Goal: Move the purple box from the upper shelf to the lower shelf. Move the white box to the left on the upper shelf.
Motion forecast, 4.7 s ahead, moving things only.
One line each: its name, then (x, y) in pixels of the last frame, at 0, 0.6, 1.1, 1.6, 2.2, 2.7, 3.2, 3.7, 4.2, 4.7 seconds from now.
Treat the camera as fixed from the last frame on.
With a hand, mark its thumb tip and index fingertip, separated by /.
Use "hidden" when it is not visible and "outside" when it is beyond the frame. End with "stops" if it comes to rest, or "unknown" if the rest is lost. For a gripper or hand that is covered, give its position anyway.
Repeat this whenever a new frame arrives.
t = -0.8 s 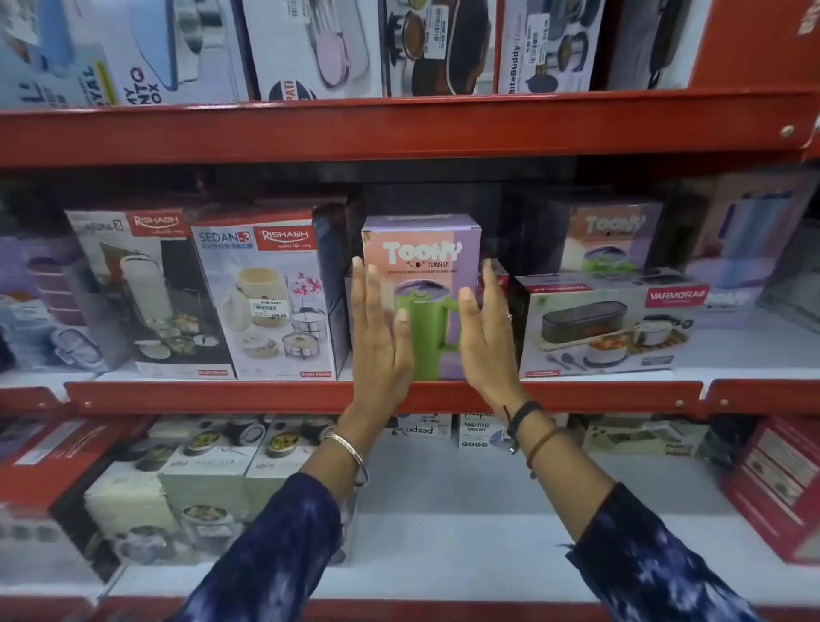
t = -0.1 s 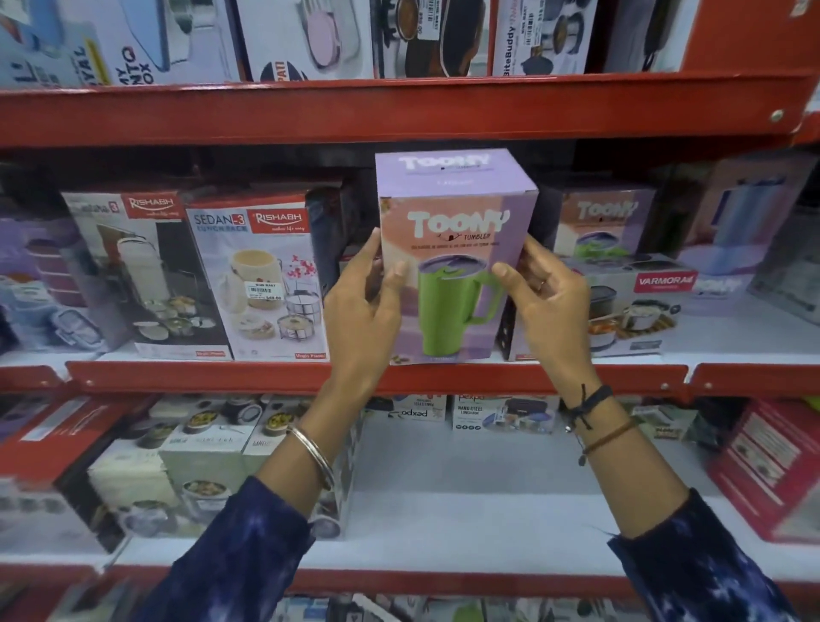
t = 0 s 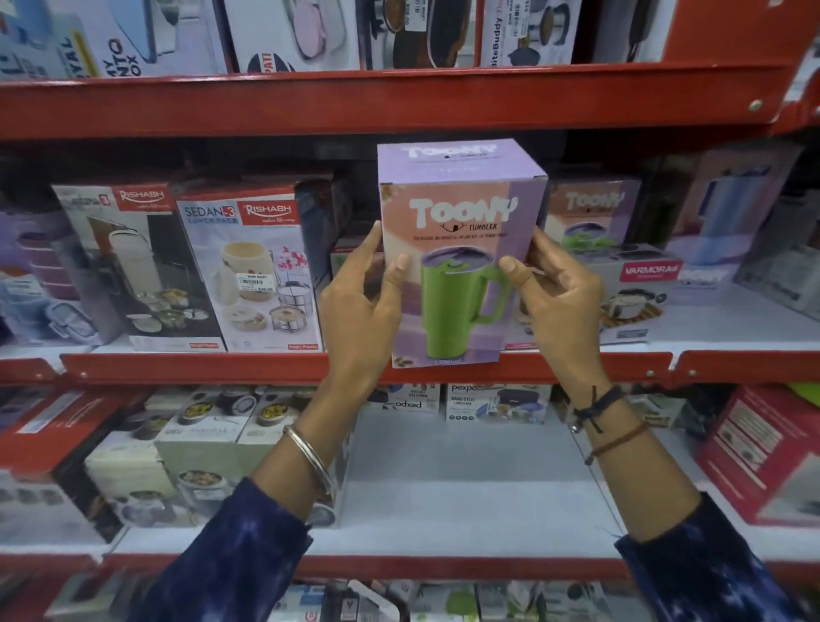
purple Toony tumbler box: (455, 259) (520, 427) (517, 474) stops
white Varmora lunchbox carton: (612, 298) (612, 298) (612, 298) (612, 298) (593, 298) (595, 287) (529, 362) (497, 329) (421, 296) (413, 306)
left hand: (402, 251)/(379, 220) (483, 442)/(463, 402) (482, 488)/(475, 453) (491, 478)/(474, 447) (520, 324)/(485, 296) (490, 308)/(466, 283) (422, 363)/(408, 342) (395, 347)/(378, 315) (364, 319)/(326, 286) (369, 336)/(342, 304)
right hand: (506, 263)/(528, 222) (572, 438)/(587, 388) (559, 490)/(561, 456) (562, 484)/(568, 452) (658, 294)/(672, 287) (693, 303)/(713, 273) (630, 369)/(637, 348) (599, 339)/(614, 315) (500, 308)/(513, 287) (489, 322)/(499, 306)

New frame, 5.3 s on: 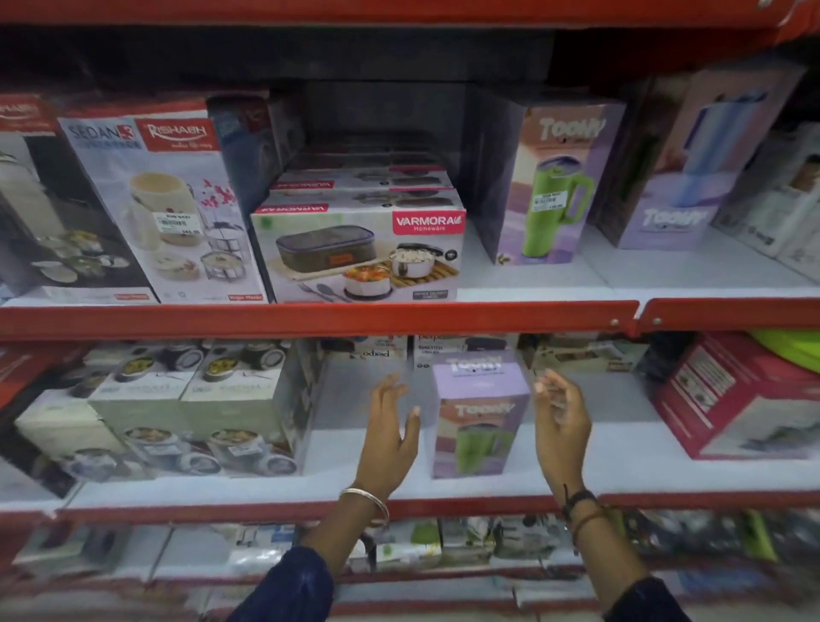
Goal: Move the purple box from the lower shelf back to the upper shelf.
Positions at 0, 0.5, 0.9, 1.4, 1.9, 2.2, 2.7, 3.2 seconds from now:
purple Toony tumbler box: (477, 415) (477, 418) (504, 412) (515, 405) (609, 245) (614, 185) (581, 211) (583, 206)
left hand: (418, 406)/(413, 387) (429, 447)/(430, 416) (448, 423)/(446, 393) (457, 388)/(454, 372) (536, 264)/(517, 225) (542, 226)/(531, 184) (530, 228)/(517, 191) (532, 226)/(526, 190)
right hand: (538, 385)/(543, 371) (525, 435)/(516, 422) (561, 426)/(555, 405) (578, 391)/(574, 368) (651, 280)/(676, 234) (645, 228)/(670, 185) (600, 236)/(629, 194) (611, 226)/(649, 189)

